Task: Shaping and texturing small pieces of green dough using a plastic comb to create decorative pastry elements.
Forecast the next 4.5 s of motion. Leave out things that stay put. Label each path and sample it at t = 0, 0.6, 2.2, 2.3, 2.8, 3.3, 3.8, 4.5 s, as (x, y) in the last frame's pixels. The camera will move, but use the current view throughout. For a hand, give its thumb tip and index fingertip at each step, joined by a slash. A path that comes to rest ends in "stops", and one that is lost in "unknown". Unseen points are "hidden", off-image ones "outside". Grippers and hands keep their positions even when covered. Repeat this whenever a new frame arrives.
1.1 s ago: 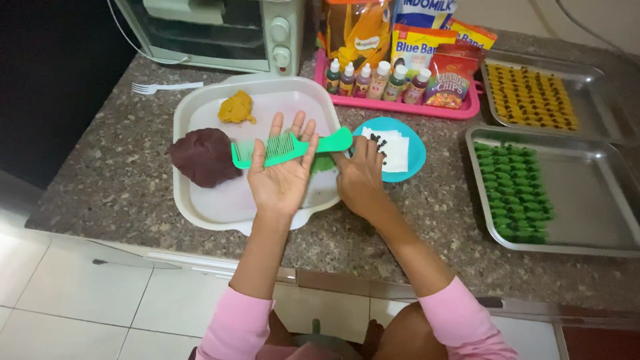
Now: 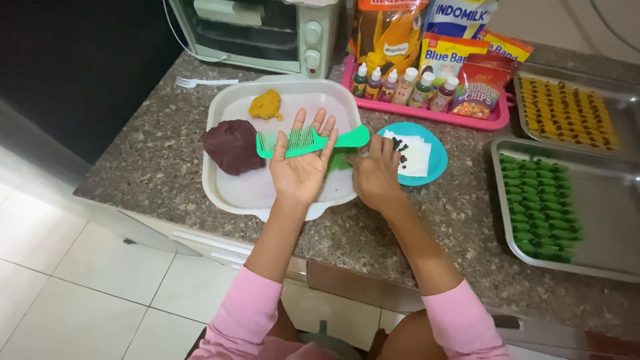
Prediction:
green plastic comb: (311, 142) (307, 138) (324, 144) (322, 143) (318, 142) (313, 136) (308, 136) (308, 135)
left hand: (281, 130)/(302, 109) (279, 129)/(298, 108) (283, 119)/(322, 105) (280, 120)/(319, 108) (276, 122)/(320, 107) (276, 121)/(306, 102) (271, 123)/(299, 103) (272, 123)/(298, 103)
right hand: (357, 170)/(347, 164) (364, 172)/(342, 169) (284, 122)/(287, 77) (301, 134)/(302, 92) (297, 112)/(299, 74) (355, 171)/(344, 165) (357, 169)/(348, 157) (345, 181)/(334, 185)

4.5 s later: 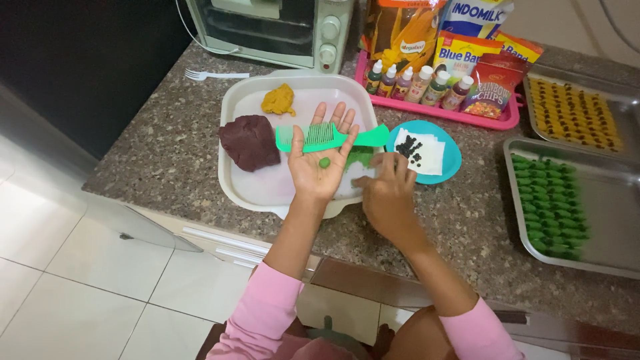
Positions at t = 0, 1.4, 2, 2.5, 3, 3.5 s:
green plastic comb: (331, 138) (345, 147) stops
small green dough ball: (324, 162) hidden hidden (333, 181) hidden hidden
left hand: (295, 126)/(322, 105) (319, 119)/(356, 110) (293, 122)/(347, 108) (301, 126)/(339, 114) (288, 142)/(304, 104) (297, 129)/(317, 99)
right hand: (367, 185)/(355, 189) (290, 159)/(294, 109) (322, 145)/(326, 105) (343, 102)/(345, 59) (295, 124)/(320, 89) (310, 115)/(325, 77)

